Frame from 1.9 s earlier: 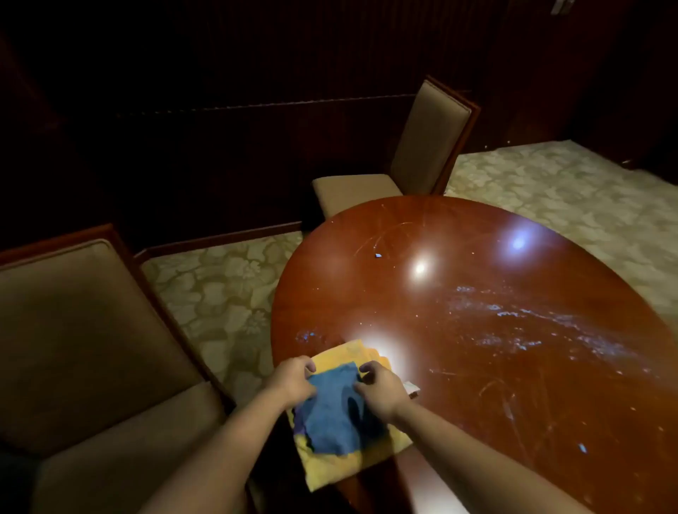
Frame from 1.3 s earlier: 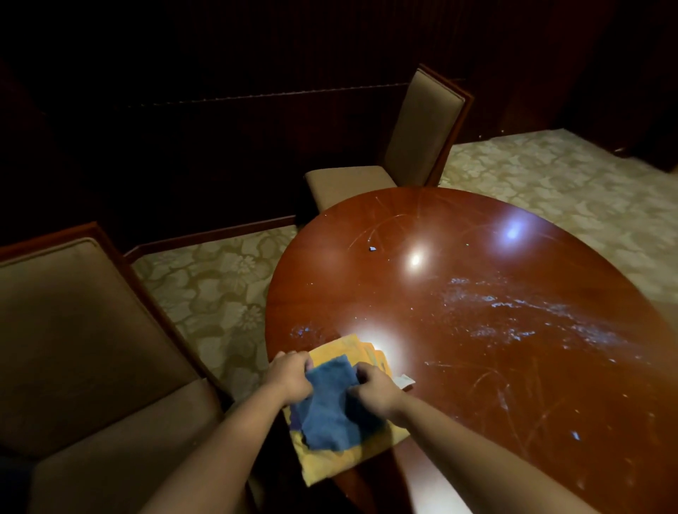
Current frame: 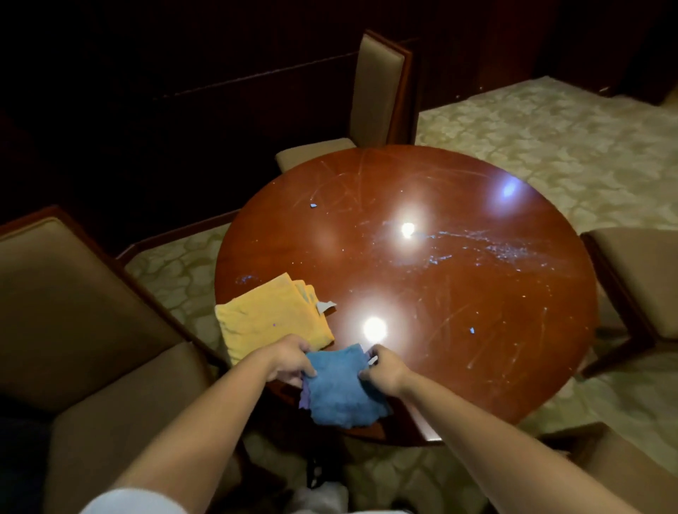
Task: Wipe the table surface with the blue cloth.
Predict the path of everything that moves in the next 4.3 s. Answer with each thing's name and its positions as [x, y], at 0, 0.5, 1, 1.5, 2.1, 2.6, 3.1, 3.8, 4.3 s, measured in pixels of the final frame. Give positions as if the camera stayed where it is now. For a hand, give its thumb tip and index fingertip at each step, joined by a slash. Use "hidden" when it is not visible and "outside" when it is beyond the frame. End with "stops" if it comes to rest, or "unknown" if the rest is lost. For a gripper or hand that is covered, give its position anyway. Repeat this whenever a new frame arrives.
folded blue cloth: [341, 386] [315, 392] [320, 394] [333, 404] [363, 410] [373, 413] [381, 407] [319, 388] [374, 382]
left hand: [314, 376]/[321, 366] [296, 370]/[300, 353] [315, 410]/[317, 366] [328, 413]/[334, 377] [353, 411]/[366, 382] [365, 416]/[378, 386] [366, 412]/[386, 374] [309, 401]/[323, 358] [362, 383]/[378, 353]
right hand: [361, 375]/[366, 364] [338, 373]/[334, 353] [333, 410]/[341, 393] [343, 412]/[359, 402] [372, 425]/[388, 417] [381, 430]/[396, 402] [383, 418]/[400, 386] [319, 409]/[320, 369] [387, 393]/[385, 353]

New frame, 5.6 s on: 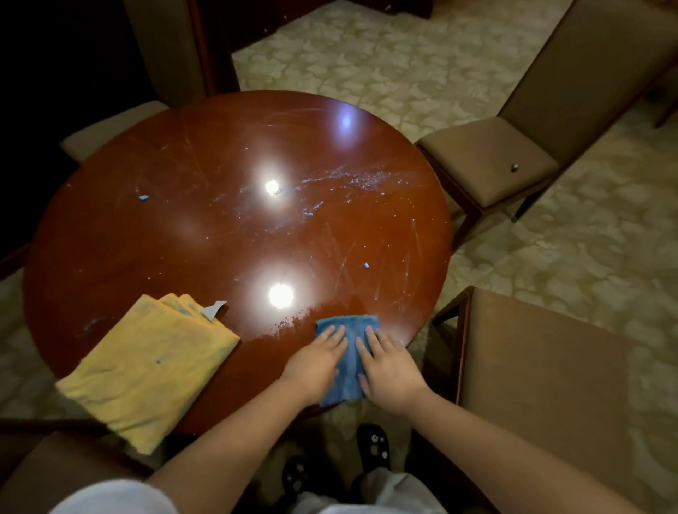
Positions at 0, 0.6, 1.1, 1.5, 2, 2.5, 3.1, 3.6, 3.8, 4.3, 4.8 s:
folded blue cloth: [349, 355] [375, 325] [388, 321] [390, 340] [384, 349] [396, 317] [404, 291] [370, 273] [379, 284] [383, 256] [402, 265]
left hand: [338, 357]/[349, 322] [358, 343]/[377, 297] [377, 326]/[390, 294] [381, 342]/[393, 310] [378, 355]/[390, 321] [370, 304]/[373, 303] [374, 288]/[377, 282] [329, 277]/[327, 274] [340, 283]/[338, 282] [359, 273]/[353, 271] [374, 282]/[375, 277]
right hand: [358, 370]/[360, 331] [378, 335]/[387, 301] [397, 329]/[404, 298] [396, 347]/[405, 318] [393, 347]/[402, 337] [398, 320]/[399, 292] [390, 288]/[402, 264] [354, 282]/[356, 277] [367, 283]/[369, 283] [377, 259]/[361, 240] [390, 269]/[381, 251]

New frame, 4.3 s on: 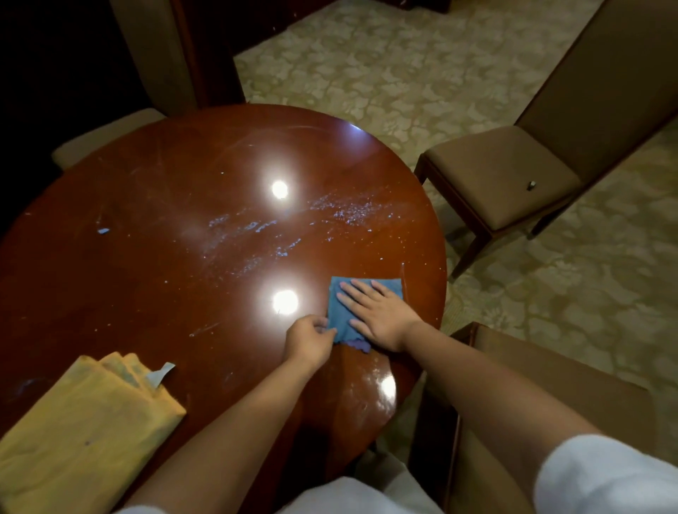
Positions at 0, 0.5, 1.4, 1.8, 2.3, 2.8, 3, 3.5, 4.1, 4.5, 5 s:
folded blue cloth: [362, 311] [385, 323] [398, 340] [390, 366] [377, 362] [332, 366] [330, 344] [354, 301] [408, 301] [426, 290] [429, 272]
left hand: [334, 330]/[328, 326] [351, 341]/[352, 335] [355, 349]/[357, 344] [349, 364]/[349, 356] [330, 370]/[330, 363] [289, 389]/[292, 383] [290, 365]/[291, 358] [318, 323]/[320, 316] [368, 301]/[373, 293] [397, 287]/[405, 280] [401, 265]/[405, 262]
right hand: [352, 320]/[339, 289] [367, 332]/[362, 302] [382, 343]/[386, 323] [367, 366]/[375, 347] [359, 364]/[364, 343] [317, 379]/[311, 349] [315, 362]/[317, 342] [336, 310]/[327, 279] [393, 295]/[406, 286] [412, 293]/[433, 282] [415, 269]/[443, 251]

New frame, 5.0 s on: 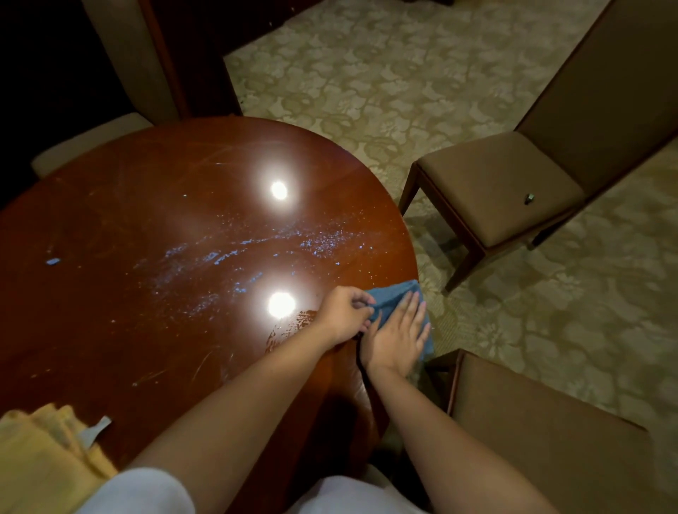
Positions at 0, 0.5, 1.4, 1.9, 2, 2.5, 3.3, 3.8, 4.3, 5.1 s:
folded blue cloth: [397, 316] [360, 310] [321, 354] [331, 345] [325, 328] [329, 347] [360, 366] [365, 373] [341, 385] [287, 383]
left hand: [365, 309]/[371, 305] [310, 326]/[321, 320] [266, 383]/[278, 366] [273, 367]/[284, 354] [276, 354]/[282, 340] [281, 367]/[291, 351] [321, 390]/[325, 387] [321, 392]/[325, 391] [293, 398]/[300, 402] [240, 397]/[247, 396]
right hand: [383, 310]/[415, 291] [342, 320]/[348, 300] [303, 369]/[307, 339] [309, 356]/[318, 328] [308, 333]/[309, 298] [307, 367]/[306, 323] [349, 378]/[351, 353] [348, 391]/[345, 345] [316, 414]/[320, 374] [262, 417]/[260, 363]

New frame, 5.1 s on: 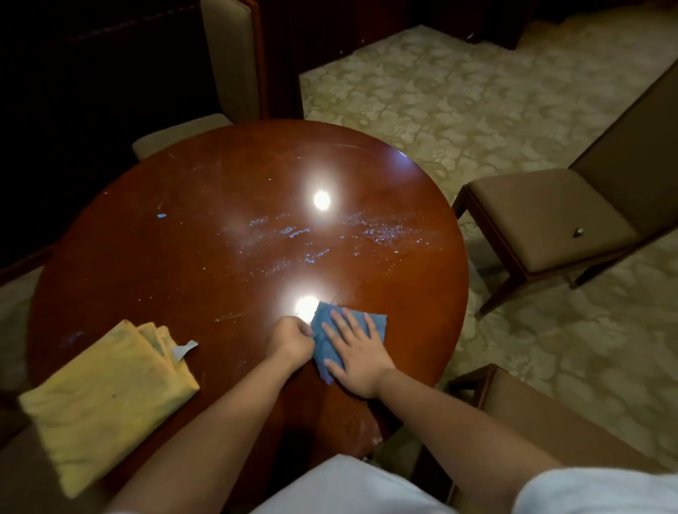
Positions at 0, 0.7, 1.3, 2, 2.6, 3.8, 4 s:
folded blue cloth: [346, 339] [358, 346] [421, 302] [450, 241] [437, 206] [428, 237] [419, 224]
left hand: [306, 343]/[314, 341] [316, 355]/[321, 348] [387, 297]/[389, 290] [429, 245]/[430, 239] [418, 216]/[418, 211] [403, 246]/[407, 242] [394, 235]/[397, 230]
right hand: [324, 361]/[322, 322] [336, 364]/[345, 319] [404, 308]/[419, 279] [434, 250]/[448, 225] [428, 216]/[420, 196] [407, 246]/[417, 221] [400, 232]/[402, 211]

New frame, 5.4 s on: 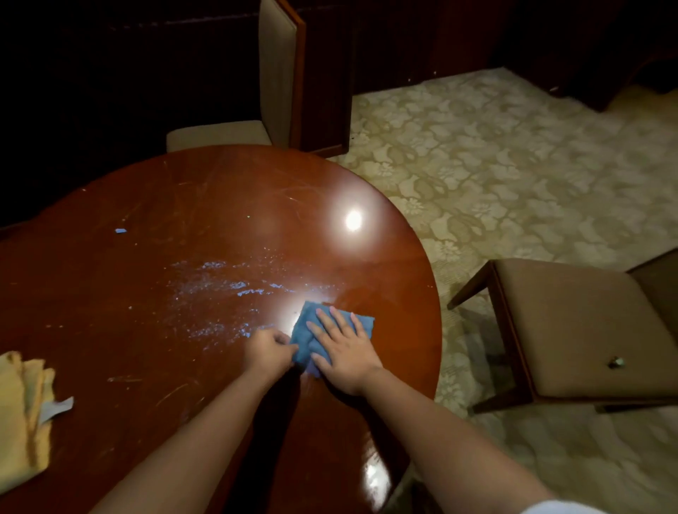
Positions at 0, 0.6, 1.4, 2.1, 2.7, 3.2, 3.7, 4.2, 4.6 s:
folded blue cloth: [329, 337] [336, 349] [321, 364] [372, 335] [375, 360] [393, 376] [373, 433] [366, 396] [367, 403]
left hand: [294, 352]/[293, 352] [303, 371]/[301, 370] [288, 396]/[286, 397] [329, 377]/[329, 380] [340, 376]/[343, 378] [357, 372]/[359, 378] [341, 431]/[334, 432] [315, 404]/[331, 405] [316, 399]/[329, 403]
right hand: [312, 355]/[309, 318] [326, 363]/[328, 346] [302, 385]/[296, 351] [361, 352]/[361, 322] [360, 378]/[367, 351] [374, 396]/[373, 365] [356, 451]/[358, 411] [349, 415]/[355, 364] [349, 420]/[357, 371]

